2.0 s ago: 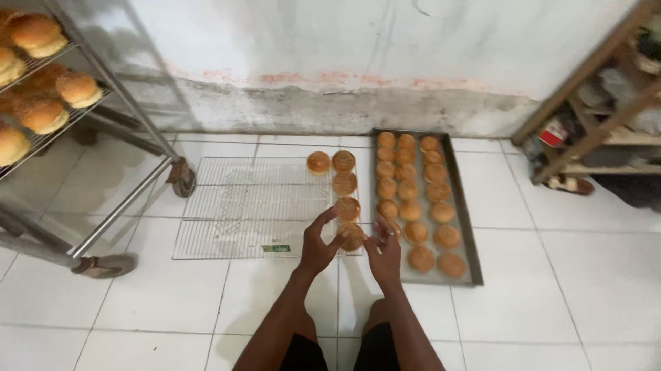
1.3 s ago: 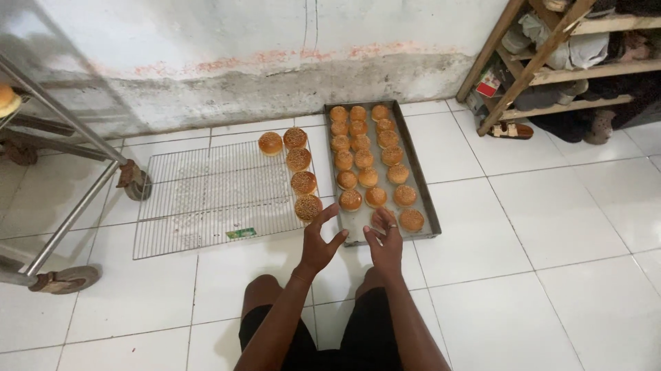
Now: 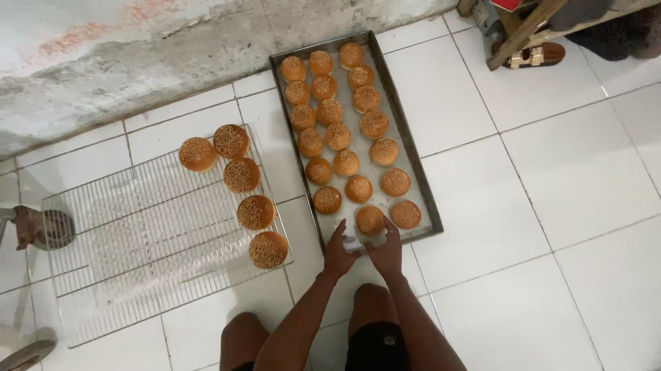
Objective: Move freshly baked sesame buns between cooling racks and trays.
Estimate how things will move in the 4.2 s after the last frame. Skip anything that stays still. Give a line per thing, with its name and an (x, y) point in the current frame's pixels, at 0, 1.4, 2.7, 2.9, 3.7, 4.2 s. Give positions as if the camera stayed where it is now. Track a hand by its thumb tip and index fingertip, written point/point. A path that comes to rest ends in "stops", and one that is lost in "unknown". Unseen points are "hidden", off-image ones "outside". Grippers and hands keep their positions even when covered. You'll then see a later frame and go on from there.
golden sesame bun: (370, 220) (389, 207) (381, 211) (377, 217) (336, 281) (285, 296)
left hand: (364, 253)/(344, 219) (389, 234)/(373, 207) (382, 244)/(367, 205) (377, 245)/(366, 210) (337, 305)/(315, 277) (293, 316)/(261, 294)
right hand: (365, 241)/(383, 216) (377, 220)/(406, 201) (369, 224)/(396, 203) (367, 230)/(392, 209) (327, 302)/(356, 269) (286, 319)/(305, 282)

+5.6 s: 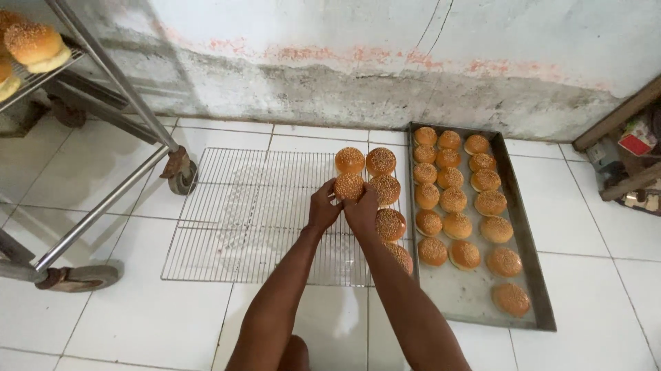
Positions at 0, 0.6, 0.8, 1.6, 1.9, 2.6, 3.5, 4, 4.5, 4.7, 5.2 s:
left hand: (349, 199)/(337, 176) (347, 198)/(339, 176) (348, 198)/(339, 176) (345, 196)/(334, 171) (348, 204)/(333, 179) (406, 271)/(393, 241) (438, 297)/(434, 271) (422, 288)/(411, 249) (425, 274)/(416, 233) (421, 271)/(415, 237) (416, 262)/(419, 237)
right hand: (345, 197)/(365, 182) (346, 195)/(363, 182) (344, 194)/(364, 182) (342, 195)/(362, 179) (348, 205)/(369, 185) (421, 271)/(443, 251) (445, 285)/(466, 267) (424, 282)/(445, 264) (418, 272)/(444, 256) (417, 269)/(442, 250) (417, 260)/(442, 246)

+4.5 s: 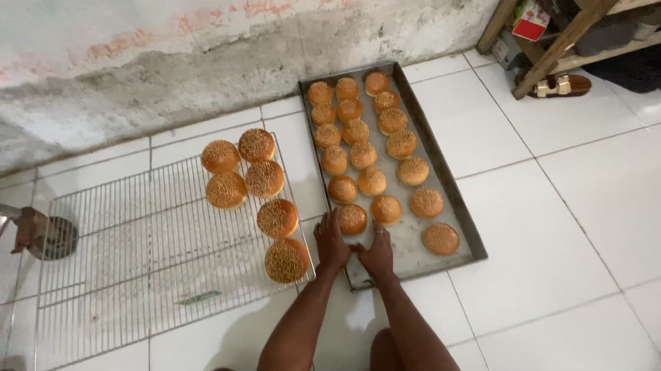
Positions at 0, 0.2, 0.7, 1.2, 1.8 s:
golden-brown sesame bun: (351, 218) (351, 218) (356, 217) (356, 217) (365, 216)
left hand: (360, 246)/(337, 207) (357, 243)/(340, 210) (349, 235)/(344, 209) (353, 235)/(344, 209) (360, 235)/(351, 206)
right hand: (354, 245)/(376, 220) (352, 243)/(373, 215) (350, 234)/(372, 210) (350, 232)/(371, 209) (359, 234)/(382, 210)

